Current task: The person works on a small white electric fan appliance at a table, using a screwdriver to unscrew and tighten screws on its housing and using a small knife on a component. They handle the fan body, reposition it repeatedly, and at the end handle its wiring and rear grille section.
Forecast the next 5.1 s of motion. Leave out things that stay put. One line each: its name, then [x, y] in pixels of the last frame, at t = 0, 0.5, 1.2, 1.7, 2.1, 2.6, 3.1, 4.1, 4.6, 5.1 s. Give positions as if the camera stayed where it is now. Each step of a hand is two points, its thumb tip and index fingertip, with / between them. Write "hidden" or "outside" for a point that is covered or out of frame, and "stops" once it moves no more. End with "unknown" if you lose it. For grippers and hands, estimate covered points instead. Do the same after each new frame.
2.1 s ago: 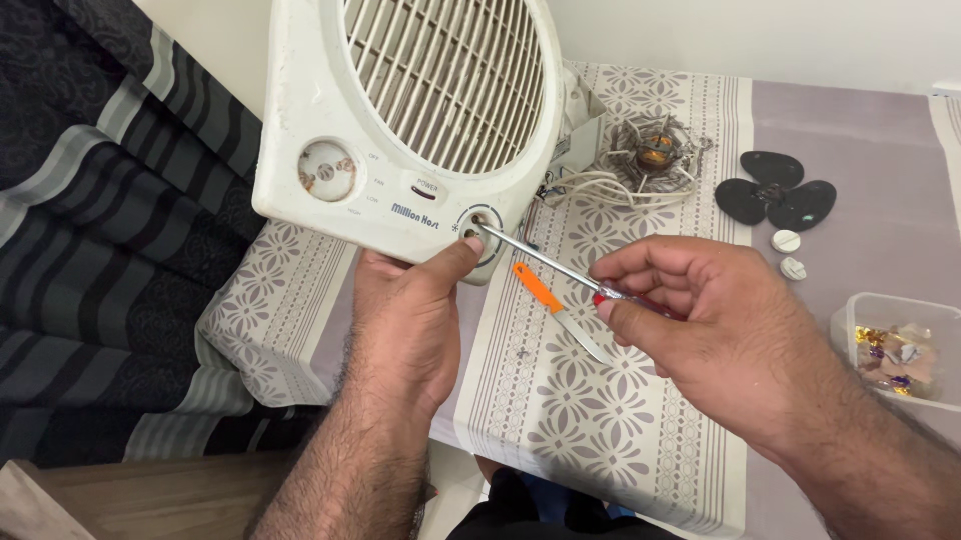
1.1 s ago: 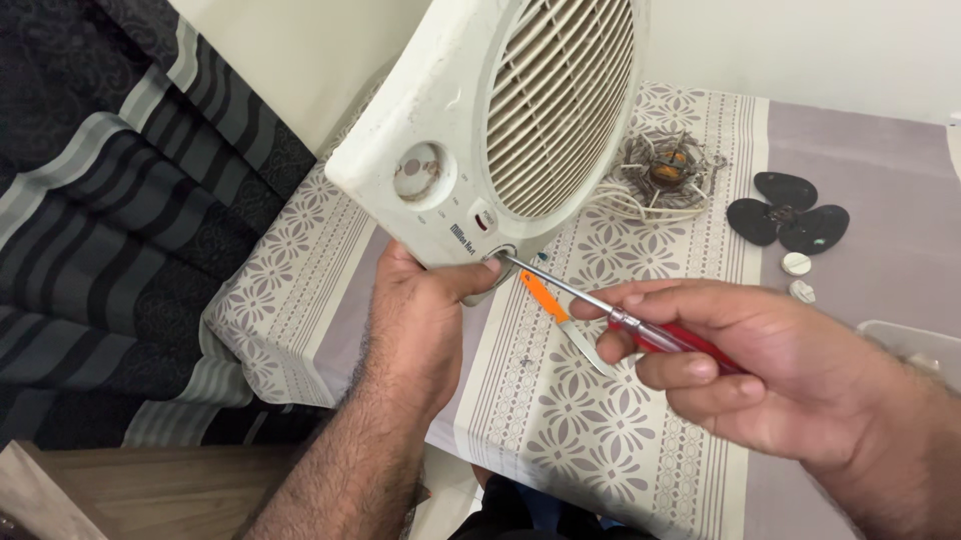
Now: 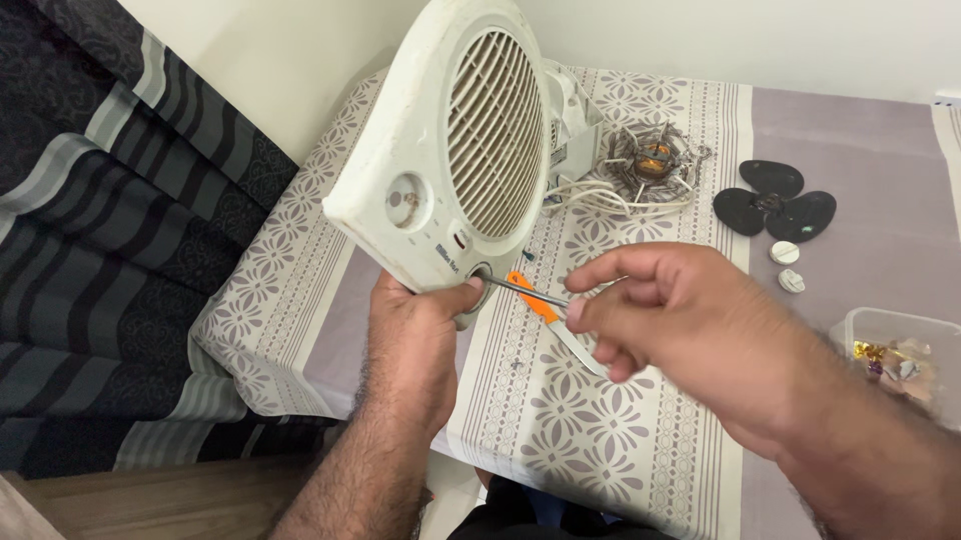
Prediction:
white fan front housing with grille: [458, 162] [453, 172] [435, 160] [434, 158] [430, 159] [424, 155] [425, 146] [424, 143] [421, 143] [431, 141]
red-handled screwdriver: [578, 309] [578, 294] [582, 276] [583, 276] [578, 286] [576, 274] [581, 280] [580, 275] [583, 273] [589, 262]
left hand: [477, 283]/[462, 243] [471, 287]/[457, 250] [462, 274]/[447, 234] [460, 274]/[444, 236] [455, 271]/[441, 236] [445, 277]/[426, 236] [447, 272]/[425, 231] [448, 269]/[428, 229] [443, 265]/[426, 220] [450, 261]/[430, 219]
right hand: [582, 317]/[575, 295] [581, 302]/[583, 305] [578, 299]/[611, 300] [563, 295]/[604, 292] [585, 271]/[621, 326] [585, 277]/[619, 296] [582, 300]/[613, 304] [587, 267]/[617, 310] [597, 265]/[636, 304] [595, 284]/[643, 287]

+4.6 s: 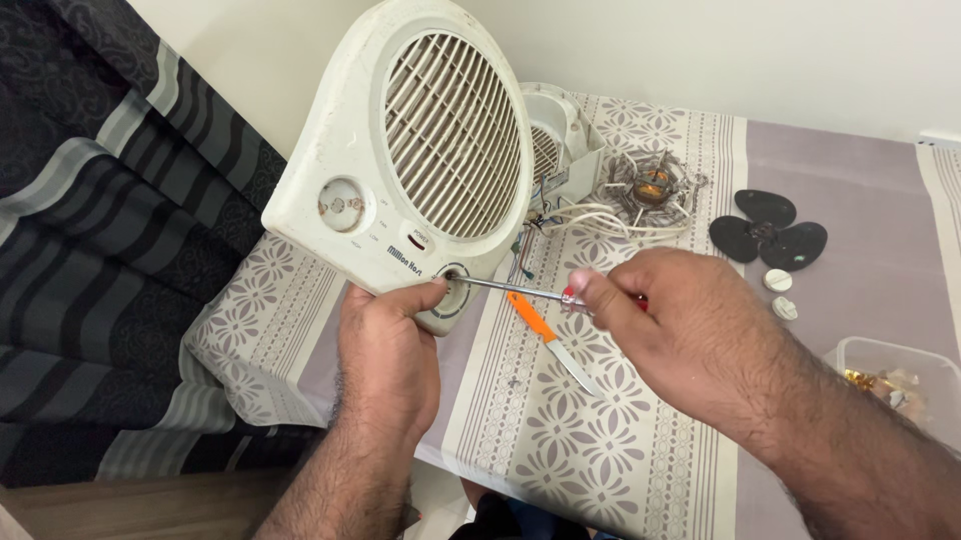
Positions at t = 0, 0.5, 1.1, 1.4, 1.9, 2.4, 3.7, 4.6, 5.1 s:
white fan front housing with grille: [417, 168] [427, 166] [436, 155] [443, 125] [428, 120] [427, 123] [429, 167] [427, 181] [452, 178]
red-handled screwdriver: [571, 299] [577, 289] [585, 286] [609, 268] [546, 260] [535, 275] [604, 315] [609, 322] [624, 311]
left hand: [434, 287]/[420, 242] [441, 283]/[423, 240] [454, 268]/[439, 226] [461, 246]/[447, 205] [441, 241]/[434, 199] [433, 245]/[431, 202] [464, 313]/[452, 253] [465, 317]/[458, 276] [487, 307]/[483, 260]
right hand: [584, 292]/[620, 331] [581, 310]/[627, 314] [606, 287]/[639, 329] [603, 297]/[644, 281] [533, 272]/[561, 257] [519, 286]/[551, 235] [592, 350]/[640, 335] [633, 347]/[666, 373] [660, 324]/[669, 329]

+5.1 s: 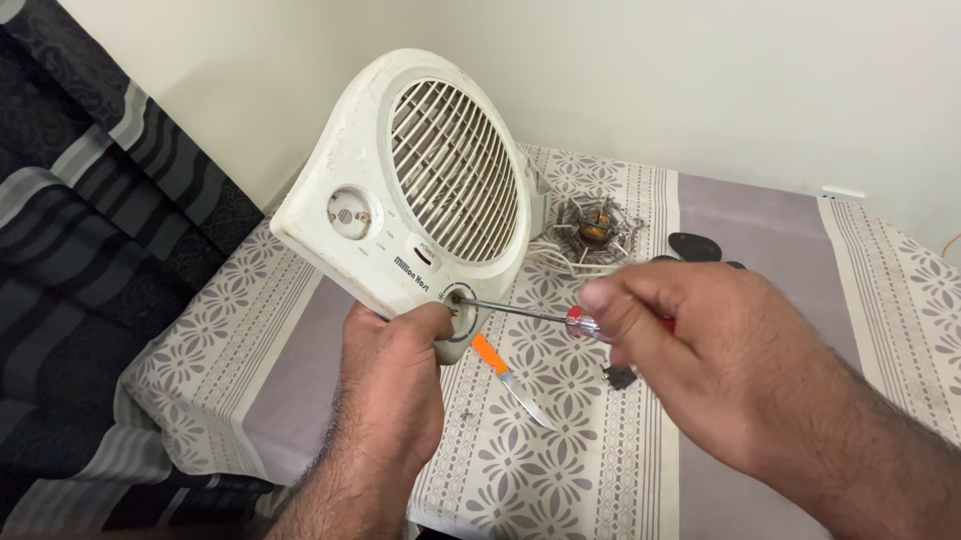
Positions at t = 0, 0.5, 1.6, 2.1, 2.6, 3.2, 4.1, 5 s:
left hand: [449, 320]/[446, 276] [458, 319]/[453, 276] [446, 320]/[430, 275] [444, 320]/[431, 279] [443, 316]/[433, 277] [439, 323]/[434, 281] [426, 332]/[421, 293] [425, 331]/[422, 291]
right hand: [611, 329]/[621, 338] [600, 318]/[611, 304] [598, 324]/[590, 284] [593, 326]/[592, 275] [603, 318]/[602, 289] [584, 332]/[580, 307] [598, 322]/[587, 299] [615, 344]/[585, 297]

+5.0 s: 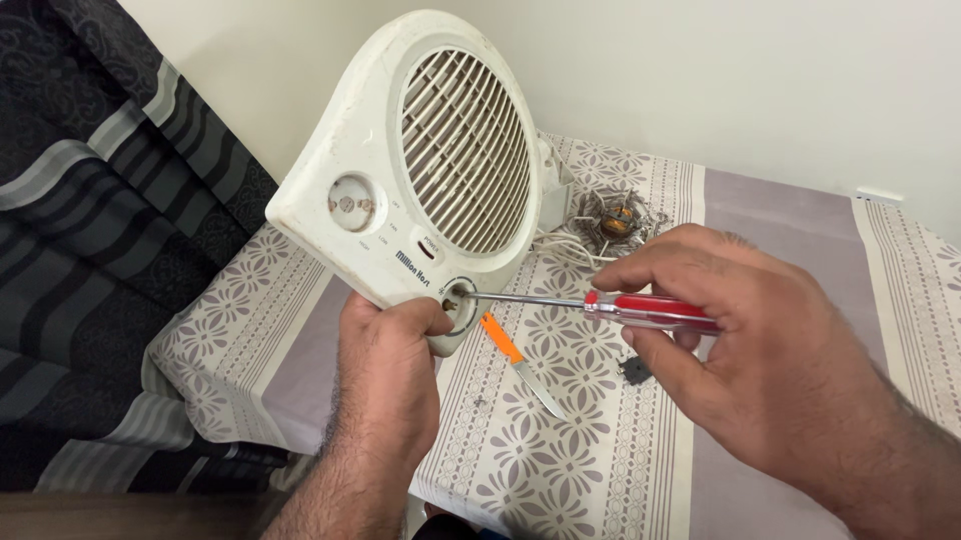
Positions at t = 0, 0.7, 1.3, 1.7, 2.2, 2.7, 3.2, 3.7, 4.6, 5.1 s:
white fan front housing with grille: [426, 180] [414, 186] [394, 211] [392, 247] [396, 261] [398, 266] [416, 236] [426, 191] [416, 173] [415, 160]
red-handled screwdriver: [596, 305] [595, 310] [636, 309] [716, 356] [732, 381] [730, 396] [697, 346] [609, 342] [571, 354] [565, 357]
small metal screw: hidden hidden [488, 282] [614, 318] [659, 343] hidden hidden hidden hidden hidden
left hand: [444, 317]/[442, 278] [435, 313]/[428, 263] [419, 317]/[412, 278] [414, 330]/[410, 302] [415, 342]/[413, 310] [417, 348]/[419, 318] [439, 327]/[442, 292] [460, 318]/[454, 278] [456, 324]/[434, 261] [455, 310]/[432, 251]
right hand: [633, 338]/[605, 291] [625, 347]/[606, 304] [648, 340]/[645, 308] [717, 374]/[728, 357] [734, 396]/[746, 387] [731, 405]/[747, 399] [709, 364]/[708, 345] [632, 367]/[620, 346] [578, 365]/[571, 349] [564, 377]/[559, 391]

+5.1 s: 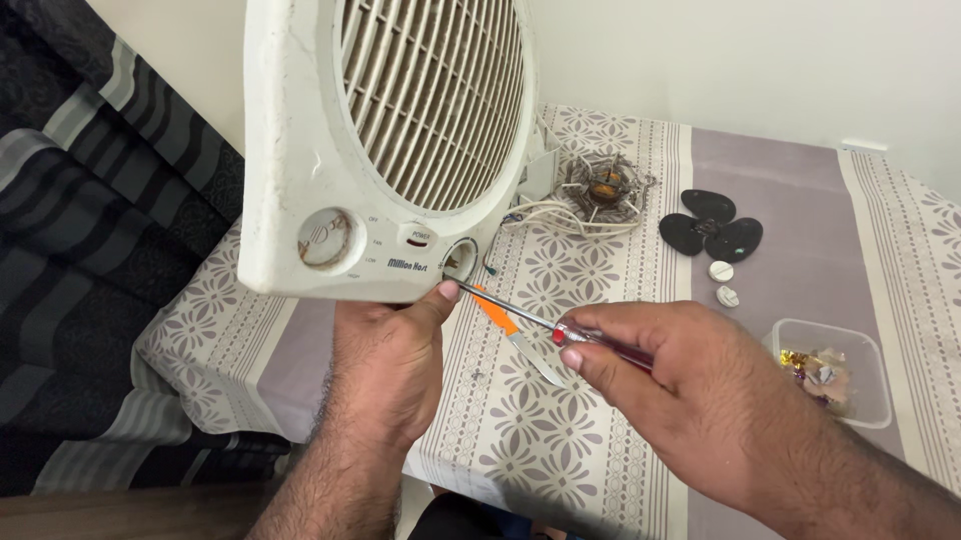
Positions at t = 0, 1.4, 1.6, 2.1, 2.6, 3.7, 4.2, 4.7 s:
white fan front housing with grille: [399, 141] [352, 138] [361, 137] [365, 142] [371, 151] [371, 155] [365, 153] [384, 150]
red-handled screwdriver: [565, 332] [557, 304] [553, 297] [552, 295] [549, 310] [549, 323] [542, 319] [542, 318]
left hand: [451, 292]/[423, 234] [442, 296]/[412, 231] [444, 297]/[415, 231] [445, 300]/[412, 235] [445, 306]/[418, 244] [432, 314]/[409, 255] stops
right hand: [565, 352]/[560, 366] [549, 332]/[564, 297] [548, 319]/[561, 281] [543, 329]/[558, 284] [535, 335]/[564, 305] [532, 343]/[558, 339] [531, 340]/[575, 339] [546, 335]/[594, 359]

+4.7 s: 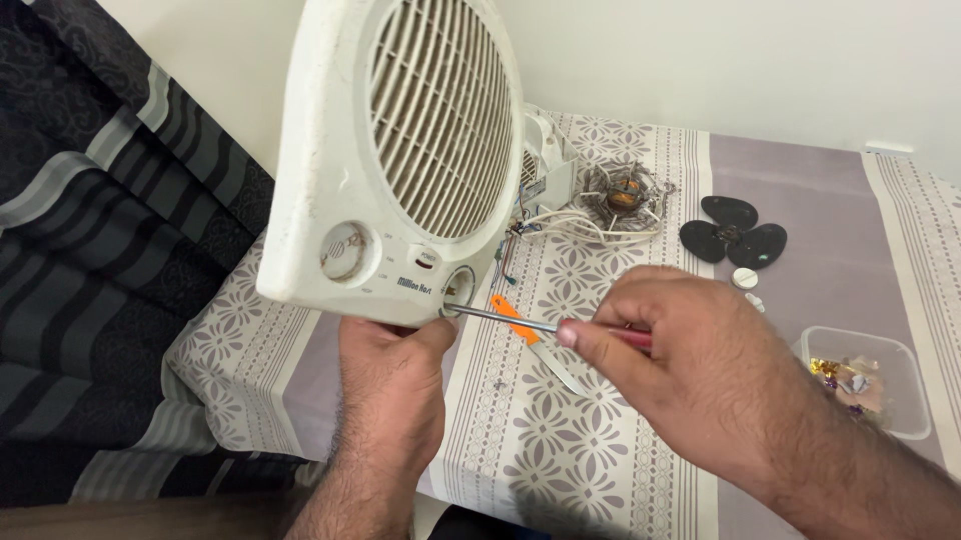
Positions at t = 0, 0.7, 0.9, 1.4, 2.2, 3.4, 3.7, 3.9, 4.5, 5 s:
red-handled screwdriver: [568, 330] [578, 328] [575, 334] [582, 332] [586, 335] [584, 333] [593, 334] [586, 331] [593, 328] [588, 324]
left hand: [457, 322]/[439, 267] [463, 317]/[448, 264] [461, 315]/[442, 263] [466, 317]/[446, 264] [468, 312]/[442, 256] [471, 309]/[457, 258] [473, 305]/[456, 250] [474, 306]/[454, 249] stops
right hand: [572, 347]/[622, 371] [566, 358]/[616, 343] [565, 362]/[615, 354] [567, 365]/[623, 342] [576, 356]/[616, 344] [576, 345]/[626, 375] [581, 360]/[625, 355] [575, 332]/[619, 370] [570, 342]/[628, 361] [565, 336]/[613, 349]

